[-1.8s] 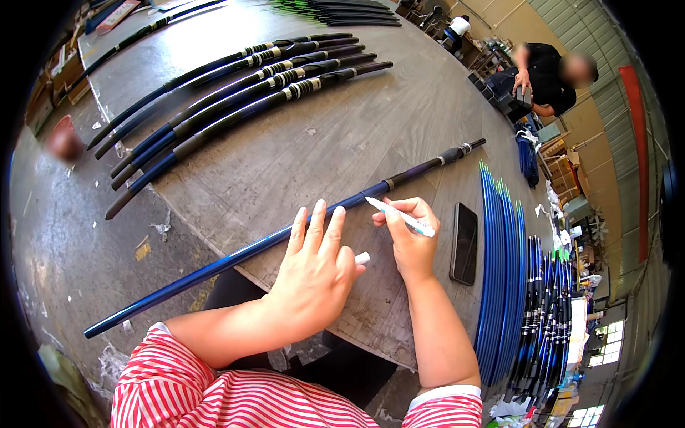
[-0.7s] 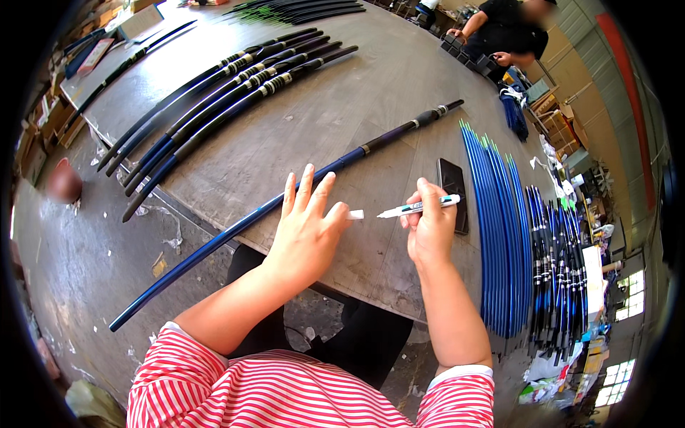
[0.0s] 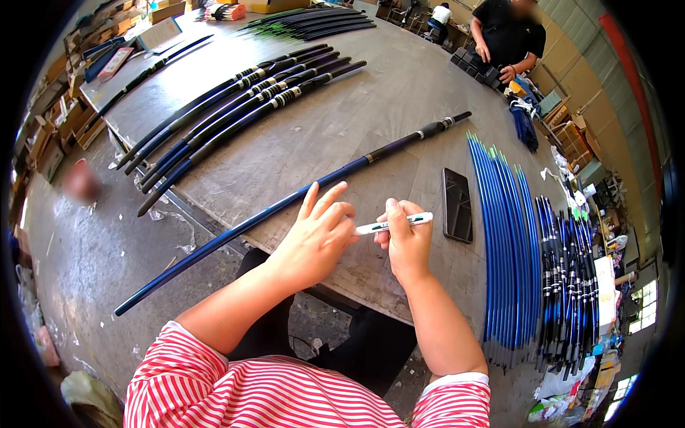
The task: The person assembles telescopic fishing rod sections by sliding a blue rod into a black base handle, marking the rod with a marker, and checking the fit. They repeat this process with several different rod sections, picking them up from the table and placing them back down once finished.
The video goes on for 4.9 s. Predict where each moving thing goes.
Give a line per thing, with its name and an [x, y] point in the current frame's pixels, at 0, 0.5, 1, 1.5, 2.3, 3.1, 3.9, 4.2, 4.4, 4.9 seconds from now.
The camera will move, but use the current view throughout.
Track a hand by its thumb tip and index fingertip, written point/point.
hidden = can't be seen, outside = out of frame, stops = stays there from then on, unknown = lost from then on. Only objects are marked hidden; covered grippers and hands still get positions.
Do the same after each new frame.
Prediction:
blue and black telescopic rod: [296, 196] [296, 196] [296, 196] [298, 194] [401, 206] [508, 258] [374, 293] [343, 291] [309, 289] [227, 270]
white marker pen: [394, 224] [392, 227] [428, 194] [426, 198] [423, 204] stops
left hand: [351, 239]/[350, 231] [353, 247]/[352, 239] [345, 246]/[342, 225] [142, 298]/[142, 287] [190, 342]/[181, 342] [261, 318]/[276, 357] [175, 270]/[171, 288] [138, 245]/[132, 264] [97, 202]/[108, 207] [354, 312]/[354, 294]
right hand: [389, 200]/[383, 223] [382, 207]/[378, 227] [408, 205]/[427, 191] [398, 191]/[412, 177] [484, 149]/[464, 156] [464, 370]/[377, 367] [498, 321]/[494, 292] [475, 321]/[465, 304] [461, 320]/[443, 309] [383, 307]/[358, 307]

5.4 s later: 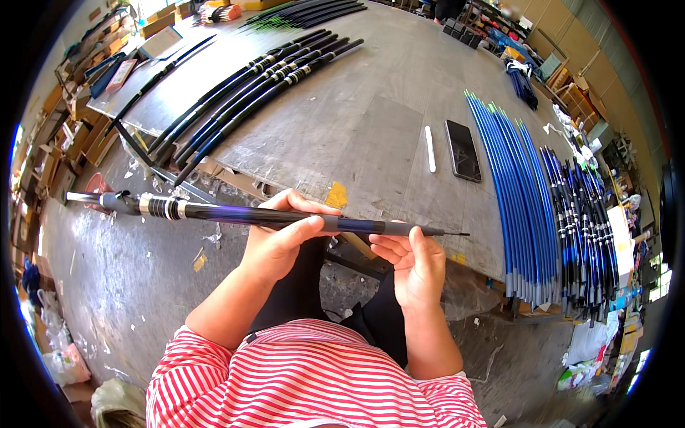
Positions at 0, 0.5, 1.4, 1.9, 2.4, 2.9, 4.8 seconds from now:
blue and black telescopic rod: [257, 216] [228, 186] [317, 125] [313, 118] [270, 104] stops
left hand: [315, 219]/[309, 209] [315, 211]/[307, 216] [349, 176]/[335, 189] [303, 148]/[291, 151] [262, 220]/[252, 205] [257, 267]/[254, 274] [256, 271]/[257, 276]
right hand: [419, 230]/[394, 223] [373, 251]/[366, 235] [352, 243]/[327, 241] [392, 200]/[397, 195] [401, 203]/[405, 206] [403, 212]/[408, 217] [405, 215]/[408, 220]

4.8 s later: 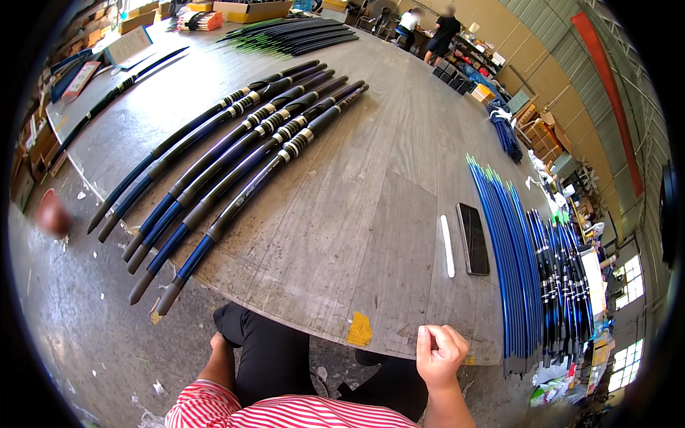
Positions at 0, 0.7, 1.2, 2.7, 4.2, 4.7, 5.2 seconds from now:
black rod handle section: hidden hidden hidden hidden [576, 288] [516, 289] [358, 351]
left hand: [221, 331]/[222, 334] [220, 329]/[220, 330] [219, 328]/[217, 333] [248, 303]/[248, 308] [197, 320]/[197, 322] [437, 419]/[465, 396] [421, 411]/[431, 382]
right hand: [423, 328]/[426, 333] [423, 330]/[426, 334] [422, 329]/[425, 333] [519, 341]/[518, 345] [560, 333]/[554, 337] [492, 398]/[464, 397] [434, 388]/[409, 389]

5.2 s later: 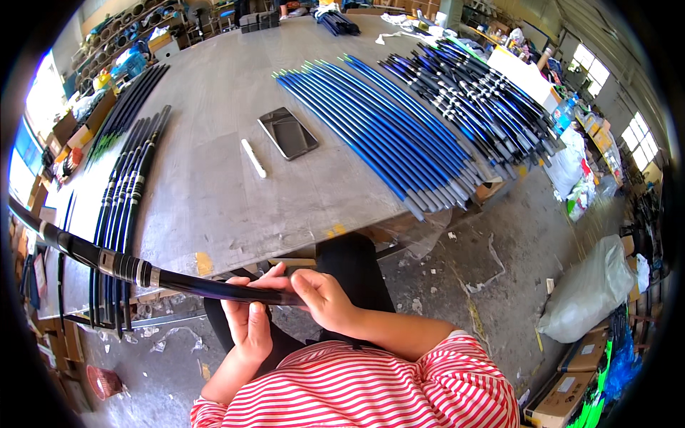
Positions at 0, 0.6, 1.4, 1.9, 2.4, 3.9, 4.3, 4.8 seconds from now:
black rod handle section: [134, 270] [119, 273] [97, 276] [86, 209] hidden hidden hidden hidden
blue rod section with green tip: hidden [340, 133] [335, 132] [286, 152] [250, 260] [245, 236] [249, 241] [244, 259]
left hand: [269, 307]/[248, 275] [253, 300]/[200, 268] [225, 295]/[171, 267] [107, 225]/[87, 206] [47, 228]/[45, 224] [58, 195]/[39, 197] [62, 194]/[43, 196] [59, 193]/[44, 187]
right hand: [294, 279]/[288, 291] [406, 209]/[412, 194] [390, 203]/[395, 195] [396, 274]/[376, 273] [394, 298]/[384, 299] [406, 296]/[413, 306] [407, 298]/[413, 309] [405, 306]/[401, 312]

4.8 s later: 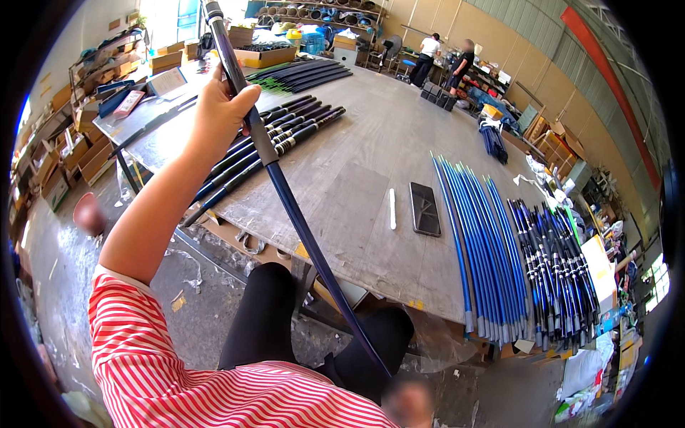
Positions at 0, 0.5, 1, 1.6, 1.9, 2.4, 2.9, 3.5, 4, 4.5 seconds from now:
black rod handle section: [219, 32] [237, 37] [369, 113] [337, 281] [346, 293] [346, 340] [370, 341] [501, 248] [502, 251] [486, 247]
blue rod section with green tip: [321, 267] [330, 280] [377, 314] [267, 151] [265, 166] [244, 243] [263, 298] [349, 305] [369, 302] [336, 314]
left hand: [259, 86]/[241, 64] [277, 97]/[261, 66] [375, 340]/[390, 313] [242, 146]/[292, 143] [247, 148]/[273, 157] [239, 224]/[255, 230] [268, 303]/[251, 307] [365, 291]/[352, 314] [344, 272]/[356, 319] [323, 302]/[342, 314]
right hand: [402, 391]/[394, 393] [400, 389]/[389, 390] [407, 344]/[375, 334] [411, 383]/[401, 390] [425, 388]/[420, 385] [458, 405]/[455, 402] [558, 369]/[546, 357] [366, 301]/[372, 285] [429, 275]/[428, 272] [375, 293]/[377, 290]

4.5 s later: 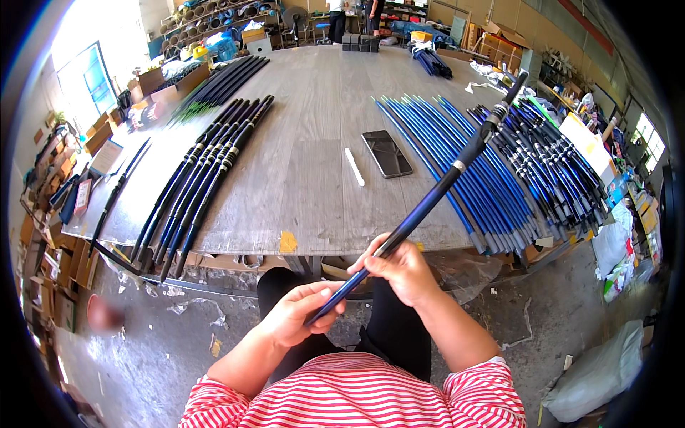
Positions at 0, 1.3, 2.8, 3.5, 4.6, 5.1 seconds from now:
white marker pen: [354, 167] [354, 167] [319, 190] [385, 130] [319, 172] [317, 174]
black rod handle section: [458, 166] [485, 102] [334, 119] [334, 119] [321, 122] [321, 123]
blue rod section with green tip: [340, 294] [358, 246] [237, 243] [237, 243] [237, 230] [238, 230]
left hand: [325, 288]/[349, 290] [266, 353]/[253, 355] [304, 220]/[293, 192] [319, 207]/[309, 218] [314, 210]/[299, 214] [312, 212]/[299, 214]
right hand: [369, 258]/[369, 254] [453, 117]/[452, 133] [331, 181]/[334, 193] [385, 126]/[382, 137] [310, 172]/[312, 173] [308, 176]/[310, 174]

